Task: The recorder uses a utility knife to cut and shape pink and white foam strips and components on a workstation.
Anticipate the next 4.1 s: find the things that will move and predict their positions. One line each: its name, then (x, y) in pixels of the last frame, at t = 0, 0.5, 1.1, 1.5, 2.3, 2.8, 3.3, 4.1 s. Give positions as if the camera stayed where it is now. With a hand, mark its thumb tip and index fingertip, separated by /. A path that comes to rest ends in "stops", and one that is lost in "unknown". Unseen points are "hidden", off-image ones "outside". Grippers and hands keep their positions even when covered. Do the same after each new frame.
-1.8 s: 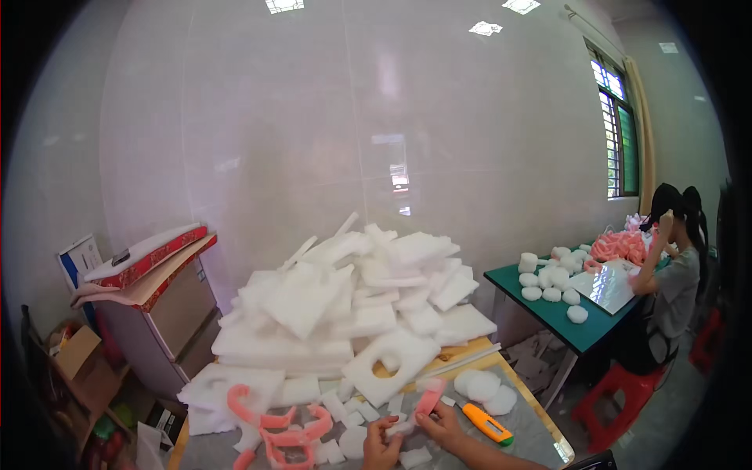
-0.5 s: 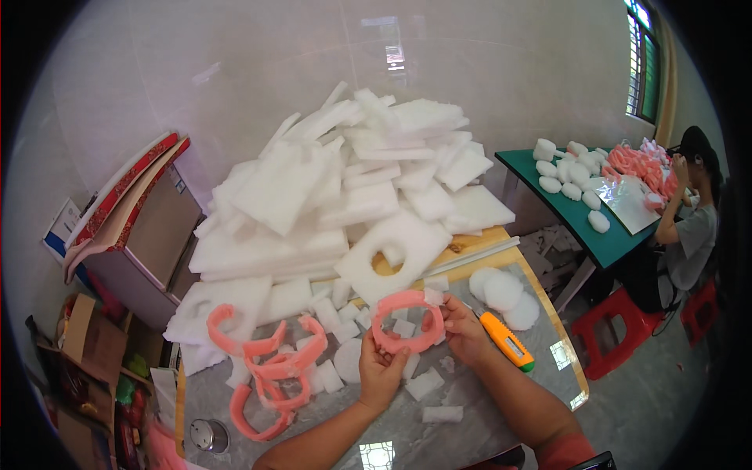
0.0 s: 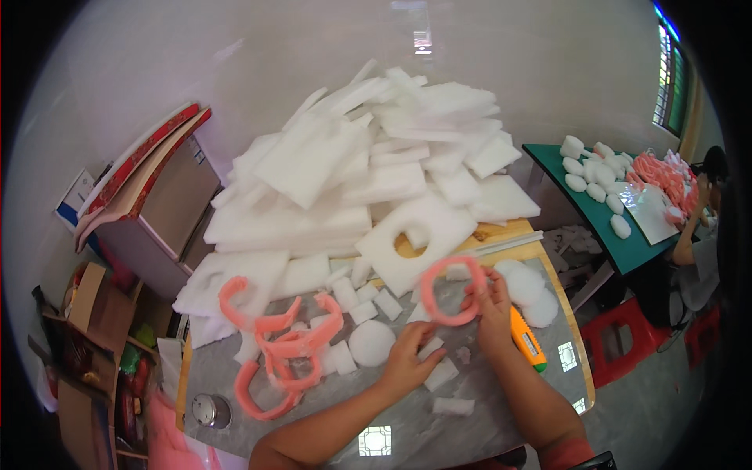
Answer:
pink foam ring: (452, 290) (446, 300) (432, 313) (428, 348) (463, 270) (462, 260) (454, 401) (435, 390)
orange utility knife: (526, 337) (526, 337) (526, 337) (526, 337) (526, 337) (526, 337) (526, 337) (515, 357)
white foam disc: (524, 286) (524, 286) (524, 286) (524, 286) (524, 286) (524, 286) (524, 286) (505, 309)
oblong white foam block: (454, 407) (454, 407) (454, 407) (454, 407) (447, 384) (430, 338) stops
ragged white foam block: (441, 375) (441, 375) (441, 375) (441, 375) (424, 336) (448, 321) stops
left hand: (439, 348)/(429, 321) (416, 339)/(403, 323) (396, 313)/(399, 301) (403, 320)/(414, 315) (433, 397)/(449, 375) (418, 369)/(428, 347) (464, 441)/(465, 423) (442, 425)/(447, 412)
right hand: (477, 286)/(479, 269) (471, 287)/(469, 272) (460, 293)/(451, 285) (465, 290)/(447, 287) (496, 267)/(489, 257) (497, 274)/(488, 254) (485, 418)/(482, 397) (516, 375)/(523, 343)

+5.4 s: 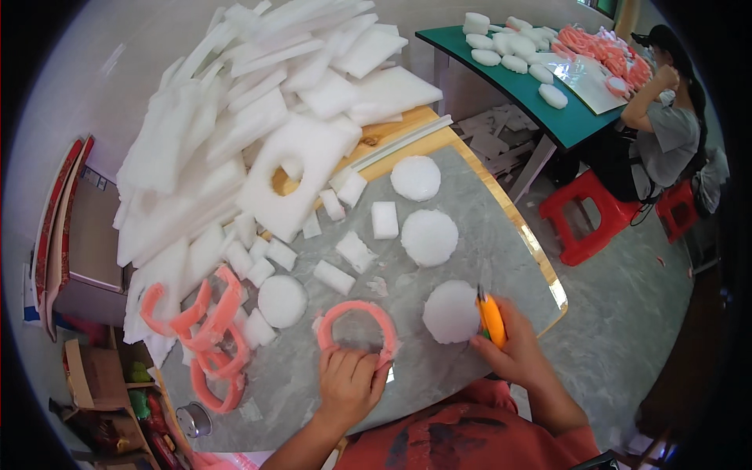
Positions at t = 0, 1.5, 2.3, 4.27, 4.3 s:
orange utility knife: (491, 320) (457, 373) (424, 377) (415, 368) (417, 370)
white foam disc: (452, 311) (428, 300) stops
right hand: (469, 342)/(482, 297) (453, 392)/(445, 336) (448, 407)/(422, 365) (430, 395)/(401, 356) (432, 396)/(404, 357)

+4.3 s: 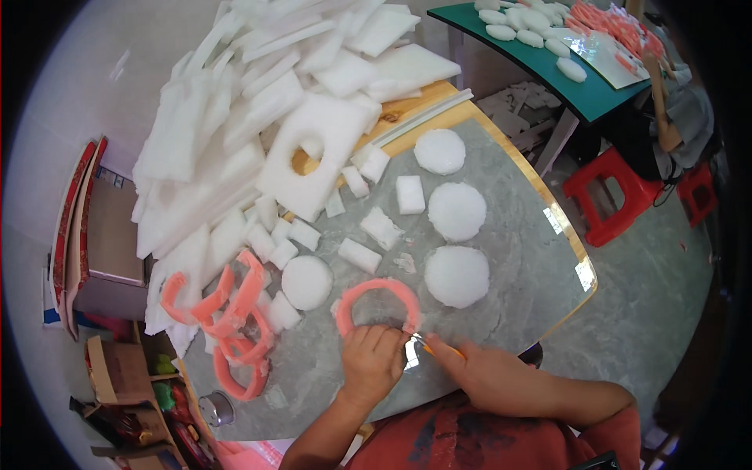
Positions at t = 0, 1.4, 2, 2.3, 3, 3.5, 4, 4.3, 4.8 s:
pink foam ring: (378, 313) (378, 301) (378, 281) (378, 278) (375, 278) (377, 277) (379, 279) stops
orange utility knife: (447, 350) (520, 233) (531, 255) stops
left hand: (403, 337)/(399, 338) (404, 346)/(391, 327) (407, 305)/(397, 286) (405, 305)/(397, 287) (401, 308)/(393, 292) (399, 309)/(393, 304) stops
right hand: (461, 378)/(433, 337) (525, 256)/(528, 214) unknown

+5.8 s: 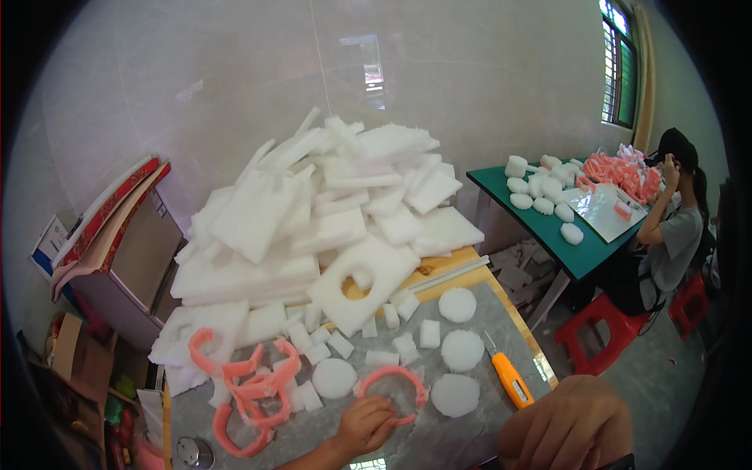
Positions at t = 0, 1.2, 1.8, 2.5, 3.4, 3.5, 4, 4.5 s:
pink foam ring: (391, 394) (392, 390) (378, 382) (385, 323) (396, 311) (398, 314) (413, 333) (408, 330)
left hand: (395, 419)/(391, 417) (409, 441)/(408, 422) (372, 387)/(372, 374) (361, 294)/(370, 279) (382, 326)/(378, 305) (379, 326)/(377, 307) (393, 330)/(392, 308) (391, 319)/(388, 304)
right hand: outside outside/(565, 466) (594, 446)/(586, 447) (377, 340)/(382, 320) (396, 337)/(398, 329) (399, 338)/(404, 330) (401, 312)/(395, 312) (401, 306)/(393, 304)

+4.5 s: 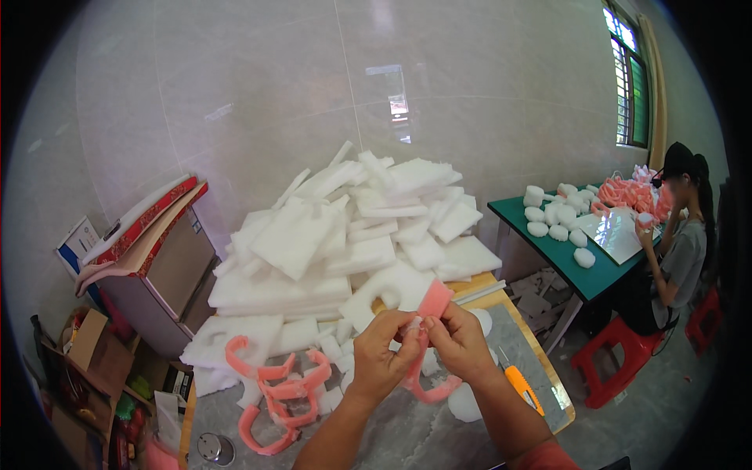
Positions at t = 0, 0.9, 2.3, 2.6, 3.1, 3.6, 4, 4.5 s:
pink foam ring: (430, 338) (348, 389) (385, 438) stops
orange utility knife: (523, 389) hidden (458, 459) (452, 459) (449, 457) (444, 447) (448, 449) (442, 441)
left hand: (416, 328)/(414, 316) (325, 404)/(335, 380) (396, 454)/(402, 445) (396, 452)/(402, 443) (396, 454)/(402, 444) (399, 453)/(403, 443) (396, 449)/(404, 441) (395, 448)/(403, 441)
right hand: (425, 318)/(417, 317) (473, 384)/(475, 371) outside/(445, 462) outside/(440, 462) outside/(435, 462) outside/(431, 454) outside/(437, 459) outside/(429, 449)

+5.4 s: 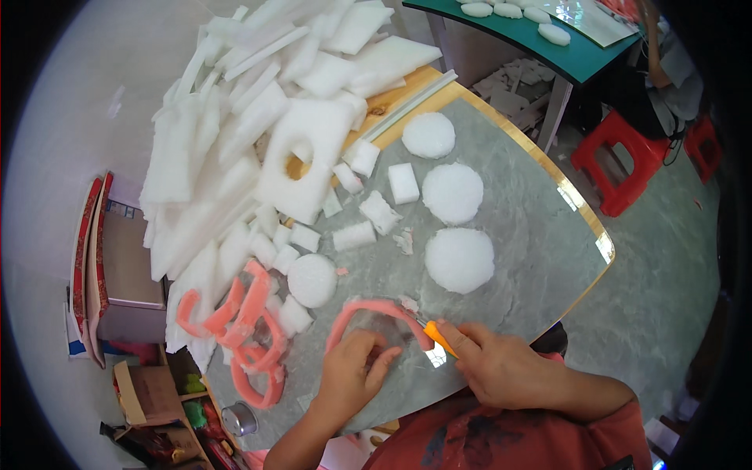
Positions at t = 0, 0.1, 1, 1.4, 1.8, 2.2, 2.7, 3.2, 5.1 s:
pink foam ring: (377, 322) (377, 322) (377, 318) (378, 317) (377, 317) (378, 317) (380, 315) (368, 313) (376, 261)
orange utility knife: (441, 337) (439, 338) (446, 338) (445, 333) (449, 330) (455, 335) (436, 318) (538, 207) (512, 240)
left hand: (390, 352)/(381, 340) (409, 360)/(395, 351) (400, 328)/(405, 312) (400, 327)/(404, 310) (395, 323)/(399, 308) (399, 327)/(403, 315) (399, 320)/(403, 309) (392, 312)/(391, 306) (352, 248)/(344, 247)
right hand: (465, 371)/(442, 324) (464, 371)/(442, 324) (469, 376)/(451, 327) (462, 368)/(441, 322) (464, 361)/(440, 319) (471, 368)/(448, 324) (462, 342)/(436, 301) (540, 236)/(538, 191) (361, 238)/(353, 243)

